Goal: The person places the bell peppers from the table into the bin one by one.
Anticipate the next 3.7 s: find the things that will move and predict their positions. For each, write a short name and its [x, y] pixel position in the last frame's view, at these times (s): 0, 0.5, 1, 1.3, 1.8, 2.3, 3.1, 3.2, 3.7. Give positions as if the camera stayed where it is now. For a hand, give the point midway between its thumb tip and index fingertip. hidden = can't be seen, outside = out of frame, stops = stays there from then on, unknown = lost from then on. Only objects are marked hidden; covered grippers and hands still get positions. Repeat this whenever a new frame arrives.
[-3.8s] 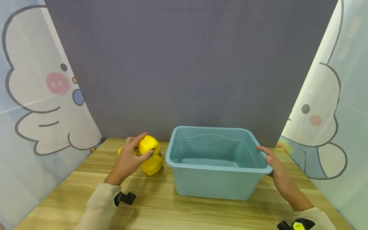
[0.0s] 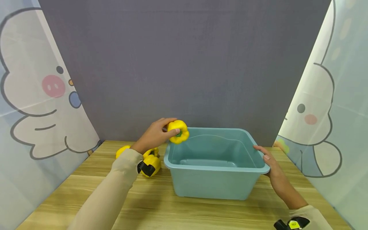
yellow bell pepper: [178, 132] [184, 132] [191, 138] [194, 137] [201, 137] [207, 139] [213, 143] stops
left hand: [178, 126] [185, 127] [195, 134] [198, 134] [206, 134] [211, 136] [218, 141] stops

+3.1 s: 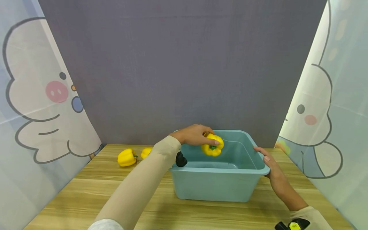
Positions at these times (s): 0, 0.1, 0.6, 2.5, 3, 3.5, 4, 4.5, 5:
yellow bell pepper: [213, 145] [214, 146] [212, 147] [221, 162] stops
left hand: [217, 142] [218, 143] [217, 144] [210, 130] [201, 122] [182, 130] [170, 140] [160, 148] [152, 152]

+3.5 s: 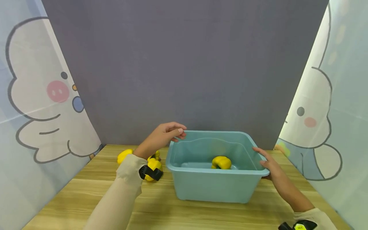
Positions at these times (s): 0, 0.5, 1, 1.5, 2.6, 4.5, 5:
left hand: [184, 131] [171, 140] [162, 148] [153, 153] [152, 164] [154, 170] [154, 171]

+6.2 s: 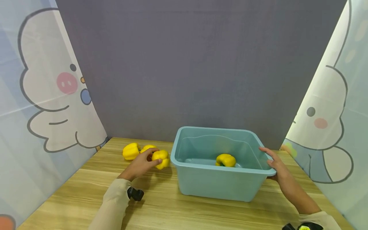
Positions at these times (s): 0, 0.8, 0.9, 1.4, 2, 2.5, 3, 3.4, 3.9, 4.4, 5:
yellow bell pepper: [161, 159] [159, 157] [159, 157] [158, 154] [157, 153] [158, 150] [158, 147] [157, 143] [159, 143] [162, 140] [164, 136]
left hand: [158, 157] [158, 154] [158, 154] [156, 152] [154, 149] [154, 147] [153, 143] [150, 139] [153, 140] [155, 137] [159, 131]

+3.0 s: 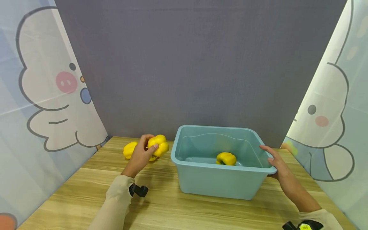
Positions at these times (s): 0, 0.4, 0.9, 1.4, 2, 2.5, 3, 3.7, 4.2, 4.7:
yellow bell pepper: [158, 146] [157, 142] [159, 141] [162, 139] [164, 134] [166, 132] [168, 132] [173, 132] [180, 132] [186, 135]
left hand: [153, 142] [150, 138] [153, 138] [155, 135] [159, 130] [161, 127] [165, 127] [173, 128] [181, 129] [188, 133]

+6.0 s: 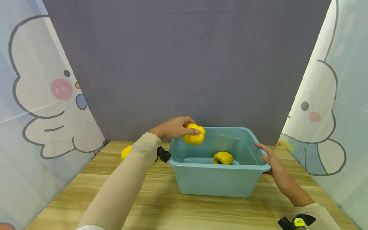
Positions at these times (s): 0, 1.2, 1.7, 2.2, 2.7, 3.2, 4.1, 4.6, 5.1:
yellow bell pepper: [194, 135] [204, 133] [204, 137] [192, 158] stops
left hand: [198, 131] [208, 129] [208, 134] [210, 133] [205, 132] [192, 130] [167, 137] [158, 146] [153, 149]

